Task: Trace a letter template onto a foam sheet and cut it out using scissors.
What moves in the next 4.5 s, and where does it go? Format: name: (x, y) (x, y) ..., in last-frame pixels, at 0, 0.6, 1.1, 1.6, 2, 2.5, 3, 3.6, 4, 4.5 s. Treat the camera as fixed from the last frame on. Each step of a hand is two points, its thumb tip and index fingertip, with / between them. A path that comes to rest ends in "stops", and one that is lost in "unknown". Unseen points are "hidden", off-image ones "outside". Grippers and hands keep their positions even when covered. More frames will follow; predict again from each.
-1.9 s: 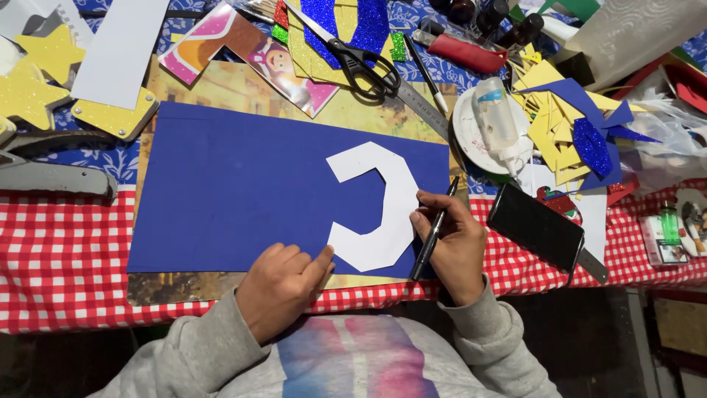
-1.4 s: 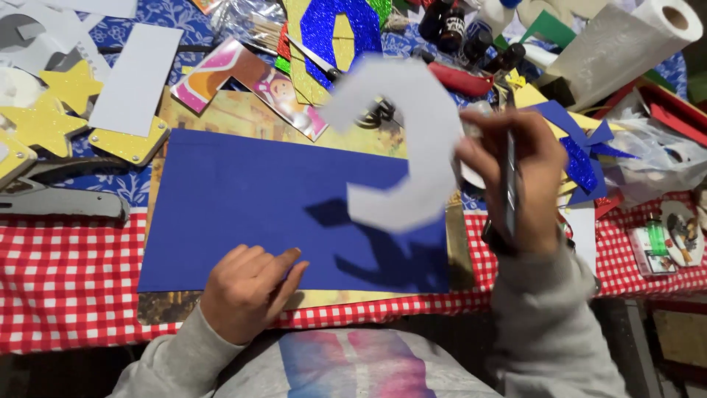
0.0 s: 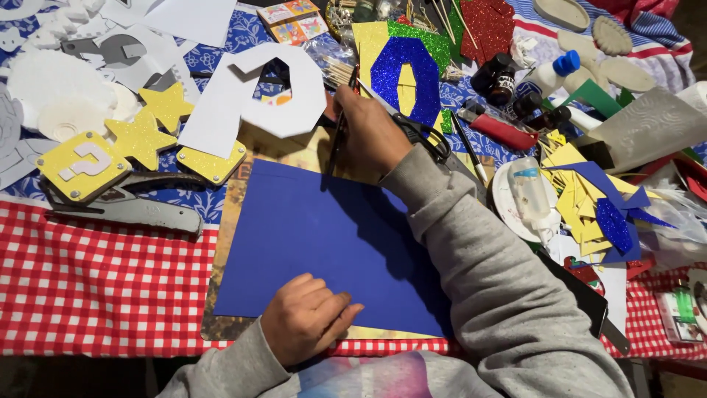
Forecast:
C-shaped paper template: (305, 88) (361, 82) stops
L-shaped paper template: hidden (421, 259) (419, 278) (437, 279) (448, 275) (443, 278) (446, 286) (457, 290) (460, 293) (476, 293)
black pen: (340, 127) (494, 233) (495, 225) (473, 237) (479, 234) (475, 239) (475, 241) (490, 245) (494, 246) (513, 260)
large blue foam sheet: (337, 252) (337, 252) (337, 252) (337, 252) (337, 252) (347, 242) (348, 247) (334, 242) (330, 242) (339, 238)
left hand: (359, 310)/(346, 302) (363, 312)/(322, 238) (372, 281)/(366, 263) (368, 305)/(354, 286) (349, 306)/(346, 280) (344, 304)/(338, 276) (395, 334)/(396, 303) (376, 331)/(376, 288) (372, 328)/(373, 289) (446, 337)/(459, 299)
right hand: (324, 142)/(339, 110) (462, 226)/(454, 216) (468, 209)/(484, 199) (444, 240)/(468, 225) (452, 239)/(474, 223) (449, 241)/(472, 226) (446, 248)/(468, 224) (470, 247)/(487, 231) (474, 256)/(487, 231) (492, 256)/(508, 239)

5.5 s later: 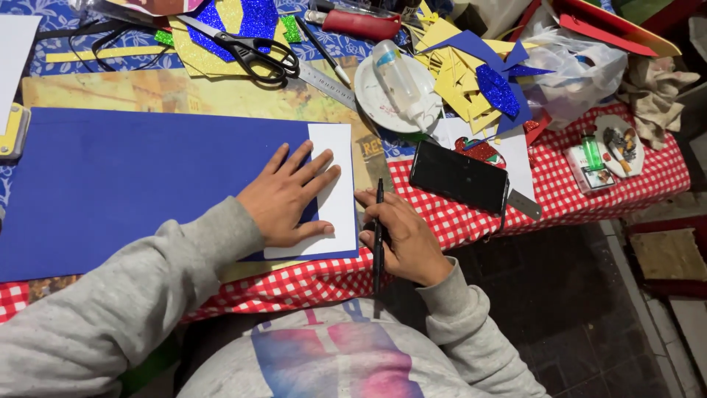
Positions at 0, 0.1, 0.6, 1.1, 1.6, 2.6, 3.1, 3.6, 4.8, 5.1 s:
black pen: (379, 234) (378, 235) (376, 234) (374, 226) (369, 207) (365, 209) stops
left hand: (330, 231)/(335, 167) (332, 232)/(335, 165) (329, 235)/(334, 168) (331, 233)/(335, 164) (329, 229)/(334, 164) (308, 240)/(328, 167) (295, 258)/(328, 168) (289, 262)/(331, 167) (291, 260)/(331, 165) (278, 256)/(333, 169)
right hand: (362, 232)/(371, 218) (362, 232)/(370, 219) (358, 234)/(367, 220) (355, 230)/(365, 217) (349, 214)/(361, 194) (348, 215)/(355, 194) stops

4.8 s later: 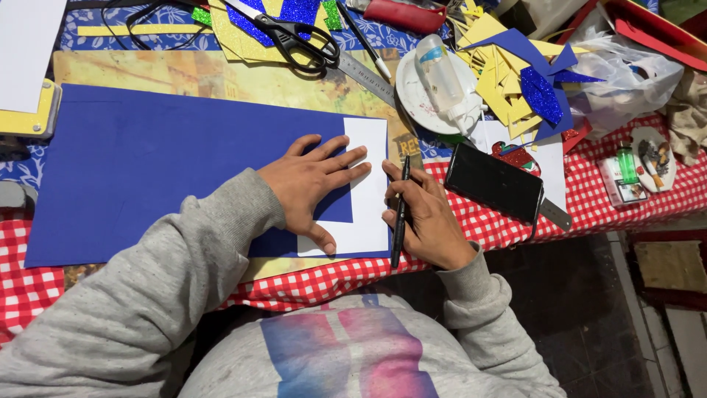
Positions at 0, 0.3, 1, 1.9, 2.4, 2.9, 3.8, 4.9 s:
black pen: (400, 211) (399, 212) (394, 243) (364, 249) (366, 250) (373, 249) (434, 239) (467, 185)
left hand: (327, 260)/(370, 165) (313, 256)/(371, 169) (302, 248)/(375, 185) (298, 251)/(373, 185) (300, 252)/(373, 186) (300, 252)/(375, 186) (305, 250)/(381, 184) (298, 247)/(382, 179)
right hand: (386, 215)/(391, 197) (385, 216)/(392, 199) (362, 251)/(359, 244) (328, 259)/(325, 254) (330, 260)/(326, 254) (335, 259)/(332, 254) (395, 245)/(396, 245) (443, 174)/(440, 162)

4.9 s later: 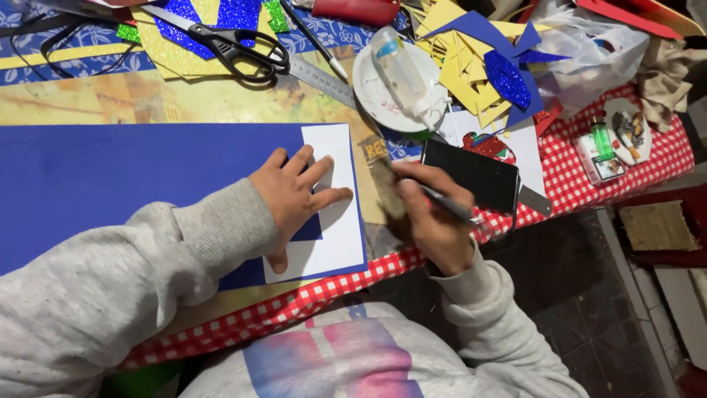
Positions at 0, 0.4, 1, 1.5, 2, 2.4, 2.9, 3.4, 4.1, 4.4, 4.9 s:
black pen: (433, 193) (380, 202) (376, 207) (396, 154) (388, 150) (389, 151) (390, 152) (391, 159) (395, 197) (399, 225) (406, 268)
left hand: (265, 272)/(348, 190) (267, 275)/(345, 191) (315, 257)/(342, 148) (307, 257)/(334, 147) (307, 257)/(333, 148) (309, 256)/(334, 148) (309, 259)/(334, 148) (308, 258)/(335, 148) (309, 256)/(333, 149) stops
right hand: (408, 183)/(403, 171) (354, 209)/(361, 177) (357, 207)/(360, 171) (368, 147)/(368, 135) (365, 142)/(362, 128) (363, 142)/(363, 128) (366, 144)/(364, 131) (367, 149)/(364, 140) (371, 186)/(370, 173) (375, 215)/(373, 202) (380, 258)/(379, 243)

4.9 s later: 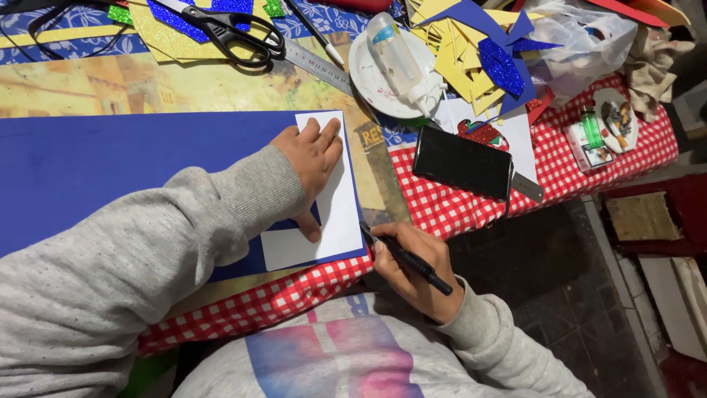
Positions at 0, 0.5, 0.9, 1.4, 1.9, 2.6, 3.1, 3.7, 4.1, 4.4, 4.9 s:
black pen: (405, 258) (414, 279) (435, 271) (437, 234) (428, 234) (446, 247) (386, 247) (397, 231) (391, 95) (360, 82) (354, 84)
left hand: (306, 242)/(331, 138) (308, 243)/(331, 137) (309, 243)/(331, 135) (312, 244)/(334, 136) (313, 244)/(333, 137) (312, 245)/(334, 136) (310, 239)/(335, 137) (354, 214)/(348, 183) (339, 197)/(351, 180) (337, 200)/(351, 183) (334, 201)/(350, 180)
right hand: (379, 247)/(379, 233) (385, 268)/(384, 252) (400, 261)/(395, 246) (396, 241)/(396, 233) (388, 243)/(388, 238) (409, 233)/(403, 224) (366, 244)/(361, 223) (372, 237)/(370, 217) (362, 85)/(347, 78) (323, 89)/(323, 88) (317, 90)/(320, 92)

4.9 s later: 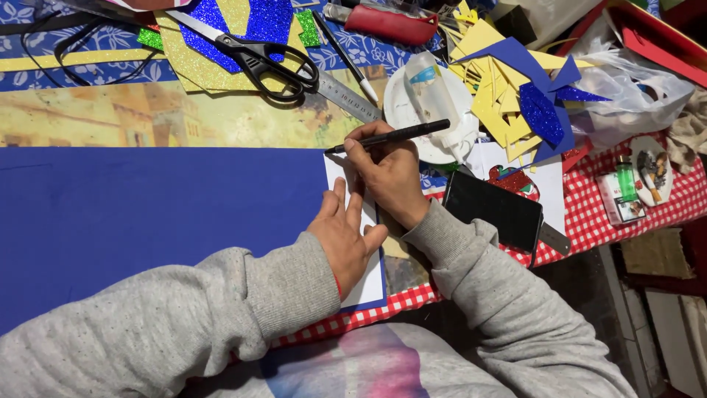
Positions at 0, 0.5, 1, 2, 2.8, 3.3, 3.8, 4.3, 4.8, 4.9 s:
black pen: (388, 138) (403, 137) (423, 140) (383, 201) (380, 206) (385, 218) (382, 220) (377, 213) (372, 175) (371, 165)
left hand: (357, 253)/(374, 228) (357, 250)/(379, 226) (355, 252)/(371, 227) (367, 278)/(357, 244) (366, 319)/(362, 272) (375, 330)/(356, 301) (380, 328)/(359, 297) (382, 334)/(357, 305) (375, 325)/(363, 277) (374, 324)/(364, 278)
right hand: (349, 143)/(351, 143) (362, 143)/(364, 142) (381, 142)/(385, 142) (359, 205)/(359, 185) (351, 211)/(353, 193) (358, 249)/(353, 243) (357, 254)/(354, 247) (355, 246)/(350, 239) (345, 213)/(346, 207) (345, 202)/(343, 198)

